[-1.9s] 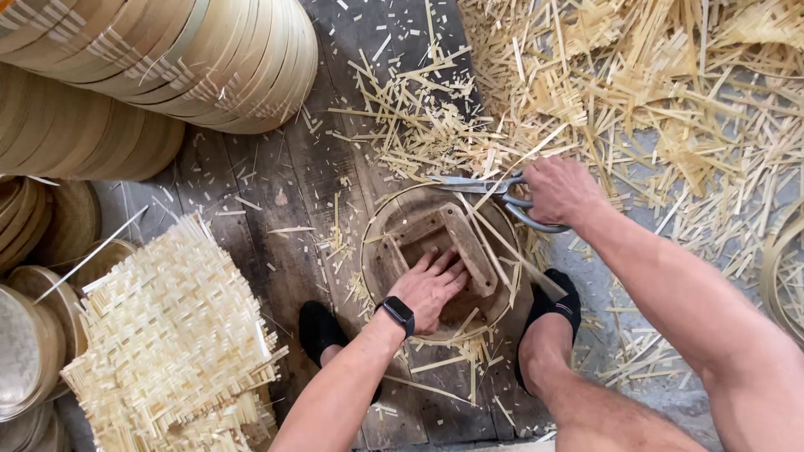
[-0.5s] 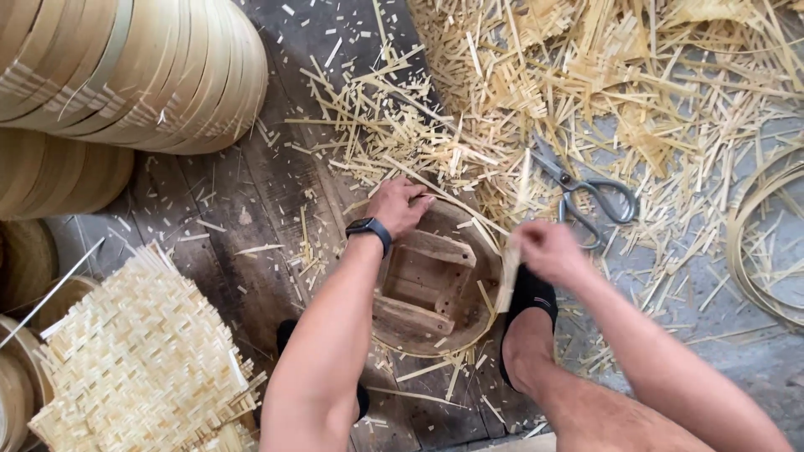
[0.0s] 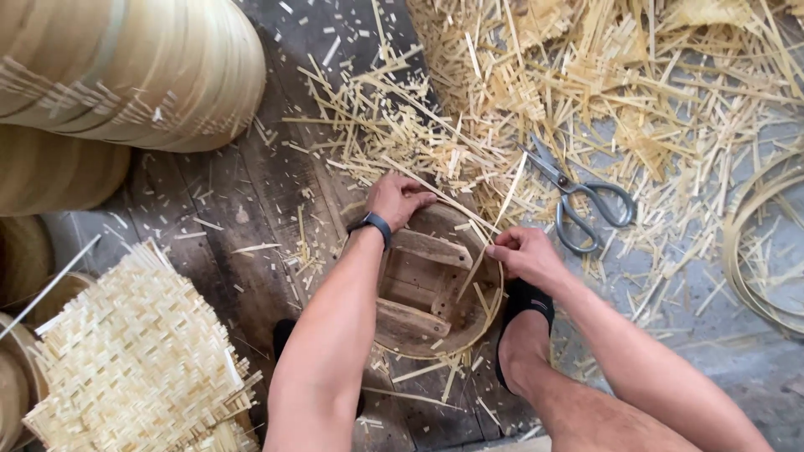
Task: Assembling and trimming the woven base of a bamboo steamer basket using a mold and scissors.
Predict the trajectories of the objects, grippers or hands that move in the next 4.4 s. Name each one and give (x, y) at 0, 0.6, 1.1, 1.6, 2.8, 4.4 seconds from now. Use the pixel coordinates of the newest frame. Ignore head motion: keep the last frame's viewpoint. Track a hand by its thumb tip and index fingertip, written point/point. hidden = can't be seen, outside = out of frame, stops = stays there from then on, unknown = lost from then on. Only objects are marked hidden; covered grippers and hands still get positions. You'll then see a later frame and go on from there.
round wooden mold: (427, 279) (411, 278) (420, 263) (413, 236) (442, 250) (432, 249)
round woven bamboo basket: (427, 279) (412, 277) (422, 261) (414, 235) (295, 237) outside
left hand: (434, 199)/(419, 187) (338, 252)/(332, 252) (361, 305)/(365, 308) (421, 318)/(415, 319) (156, 250)/(205, 271) outside
right hand: (492, 243)/(499, 245) (487, 273)/(494, 264) (497, 266)/(498, 249) (489, 267)/(497, 265) (508, 254)/(474, 242) (511, 286)/(507, 280)

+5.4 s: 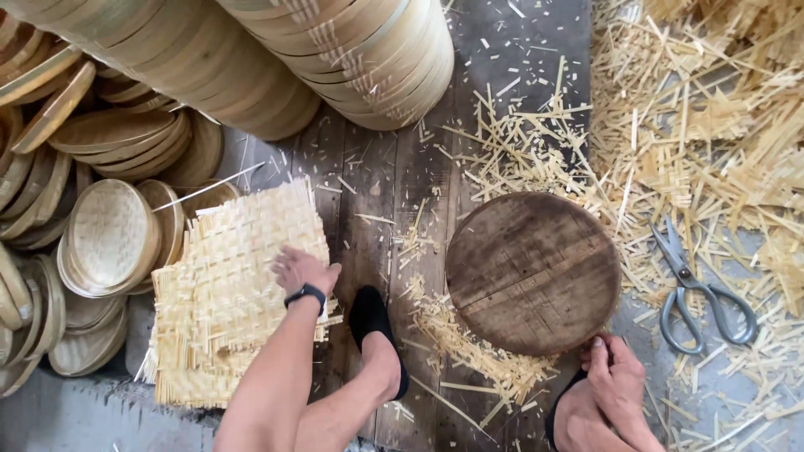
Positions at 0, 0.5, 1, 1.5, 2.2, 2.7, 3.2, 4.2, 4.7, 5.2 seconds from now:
round wooden mold: (533, 274) (519, 261) hidden hidden (490, 247) hidden hidden hidden hidden hidden
square woven bamboo mat: (251, 264) (332, 154) (531, 272) (521, 261) (556, 250) (514, 256) (500, 255) (499, 236) stops
left hand: (338, 260)/(285, 244) (307, 240)/(310, 232) (497, 365)/(503, 326) (445, 260)/(437, 258) (514, 315)/(507, 312) (446, 263)/(436, 254) (440, 260)/(417, 246) (440, 247)/(415, 231) stops
right hand: (597, 339)/(591, 335) (570, 316)/(562, 332) (612, 290)/(609, 282) (594, 273)/(629, 253) (521, 306)/(521, 263) (651, 302)/(673, 279) outside outside outside outside

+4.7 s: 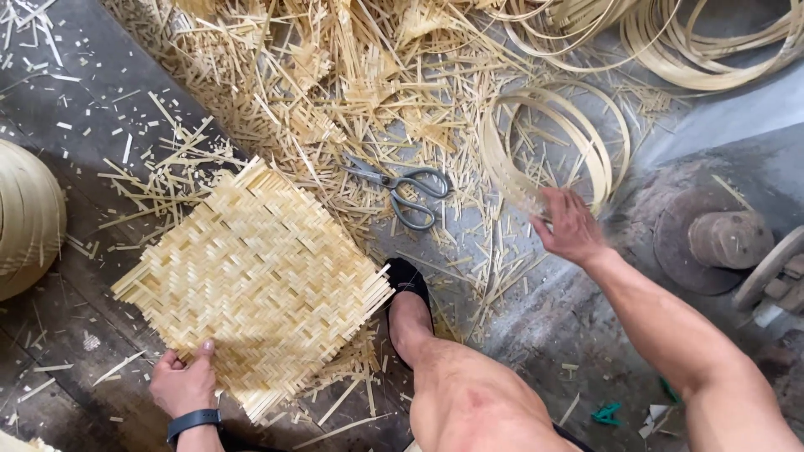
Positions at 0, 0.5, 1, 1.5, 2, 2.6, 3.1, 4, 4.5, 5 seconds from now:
square woven bamboo mat: (254, 286) (249, 284) (255, 282) (240, 274) stops
thin bamboo hoop: (543, 153) (532, 162) (579, 73) (448, 112) (265, 330) outside outside (46, 364) (99, 326) (209, 287)
left hand: (208, 342)/(173, 356) (203, 341)/(169, 353) (209, 340)/(167, 353) (193, 292)/(126, 299) (166, 246)/(216, 254) (117, 303)/(243, 341) (72, 307)/(221, 320) (17, 324)/(74, 356) (61, 322)/(98, 333) (192, 323)/(172, 317)
right hand: (534, 216)/(544, 190) (518, 183)/(527, 171) (651, 76)/(647, 117) (577, 51)/(572, 107) (377, 92)/(361, 88) (228, 309)/(254, 281) (212, 283)/(232, 253) (301, 69)/(307, 119) (307, 112)/(315, 153) (316, 205)/(307, 187)

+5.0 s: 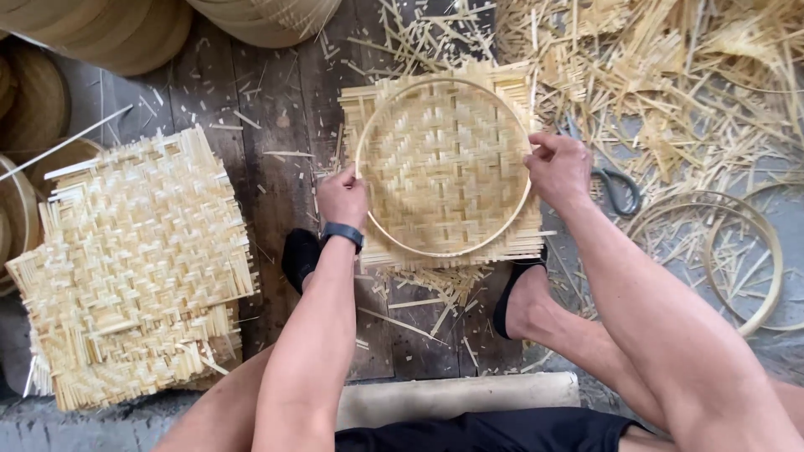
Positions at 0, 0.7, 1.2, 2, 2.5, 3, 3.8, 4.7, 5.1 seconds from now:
square woven bamboo mat: (442, 167) (442, 167) (442, 167) (449, 167) (450, 165) (447, 186) (444, 189) (445, 198) (448, 187)
thin bamboo hoop: (443, 166) (447, 168) (447, 179) (456, 182) (455, 179) (448, 194) (445, 192) (445, 201) (448, 189)
left hand: (361, 178)/(352, 163) (366, 190)/(359, 181) (368, 199)/(361, 193) (436, 116)/(431, 85) (434, 99)/(434, 104) (436, 106)/(429, 120) (400, 90)/(390, 84) (362, 154)/(346, 170) (331, 173)/(321, 177)
right hand: (529, 159)/(534, 138) (526, 159)/(535, 151) (525, 166)/(533, 158) (420, 273)/(423, 208) (441, 175)/(438, 140) (462, 96)/(471, 107) (416, 79)/(417, 84) (457, 124)/(458, 100) (621, 168)/(627, 165)

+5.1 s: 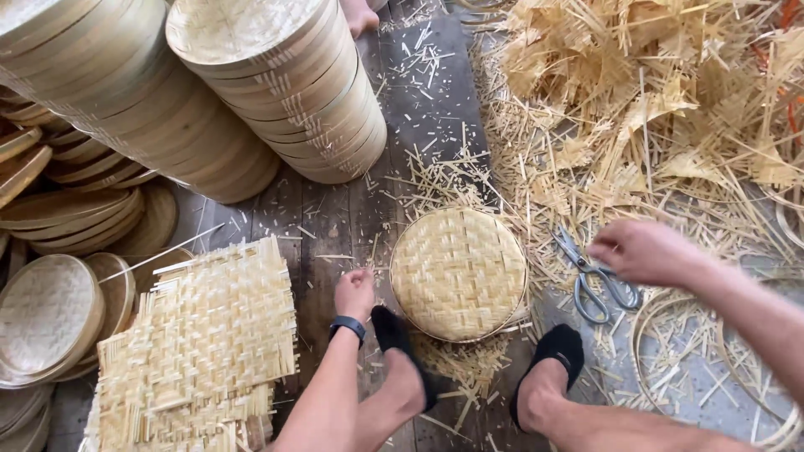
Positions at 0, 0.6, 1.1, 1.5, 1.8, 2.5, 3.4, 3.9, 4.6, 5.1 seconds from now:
metal scissors: (593, 275) (593, 275) (593, 275) (590, 283) (589, 298) (562, 269) (528, 264) (539, 272) (522, 260) (522, 259)
round wooden mold: hidden hidden (475, 284) (468, 285) (463, 292) (459, 293) (461, 291) (457, 294) stops
square woven bamboo mat: (459, 274) (458, 289) (475, 279) (471, 281) (467, 287) (463, 287) (462, 284) (457, 288) stops
thin bamboo hoop: (459, 275) (458, 290) (475, 279) (469, 281) (464, 285) (459, 287) (462, 285) (459, 288) stops
left hand: (371, 269)/(363, 274) (379, 279)/(389, 284) (383, 263)/(410, 272) (481, 253)/(427, 257) (500, 277)/(445, 254) (500, 294)/(457, 251) (493, 314)/(474, 259) (476, 326)/(488, 275) (497, 299)/(453, 269) (492, 317)/(460, 273)
right hand: (585, 254)/(595, 252) (531, 256)/(513, 268) (557, 266)/(535, 272) (584, 302)/(610, 283) (594, 330)/(604, 318) (545, 287)/(559, 293) (539, 277)/(556, 267) (550, 280)/(561, 271) (529, 276)/(550, 261) (529, 273)/(547, 262)

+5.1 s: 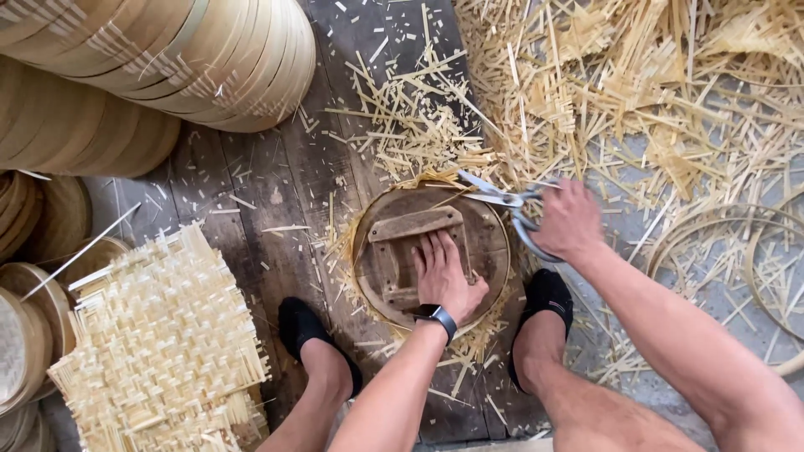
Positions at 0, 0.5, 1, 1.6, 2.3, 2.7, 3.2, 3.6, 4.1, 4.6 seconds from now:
metal scissors: (518, 203) (497, 198) (489, 192) (494, 201) (545, 187) (511, 195) (526, 209) (553, 187) (533, 244) (535, 217)
round wooden mold: (431, 257) (427, 257) (429, 252) (423, 254) (425, 235) (426, 243) stops
square woven bamboo mat: (430, 256) (427, 257) (429, 252) (420, 254) (425, 235) (426, 243) stops
thin bamboo hoop: (431, 257) (427, 257) (429, 252) (423, 254) (425, 235) (426, 243) stops
left hand: (480, 278)/(439, 226) (467, 294)/(443, 231) (444, 308)/(453, 246) (475, 254)/(420, 213) (457, 284)/(457, 219) (454, 291)/(461, 227) (492, 229)/(422, 213) (490, 235)/(422, 214) (492, 234)/(422, 214) (491, 244)/(427, 215)
right hand: (527, 214)/(551, 196) (518, 209)/(537, 190) (511, 208)/(536, 185) (506, 220)/(534, 192) (550, 206)/(577, 206) (531, 208)/(548, 192) (529, 227)/(559, 208) (558, 209)/(577, 213) (535, 260)/(566, 242) (538, 229)/(565, 213)

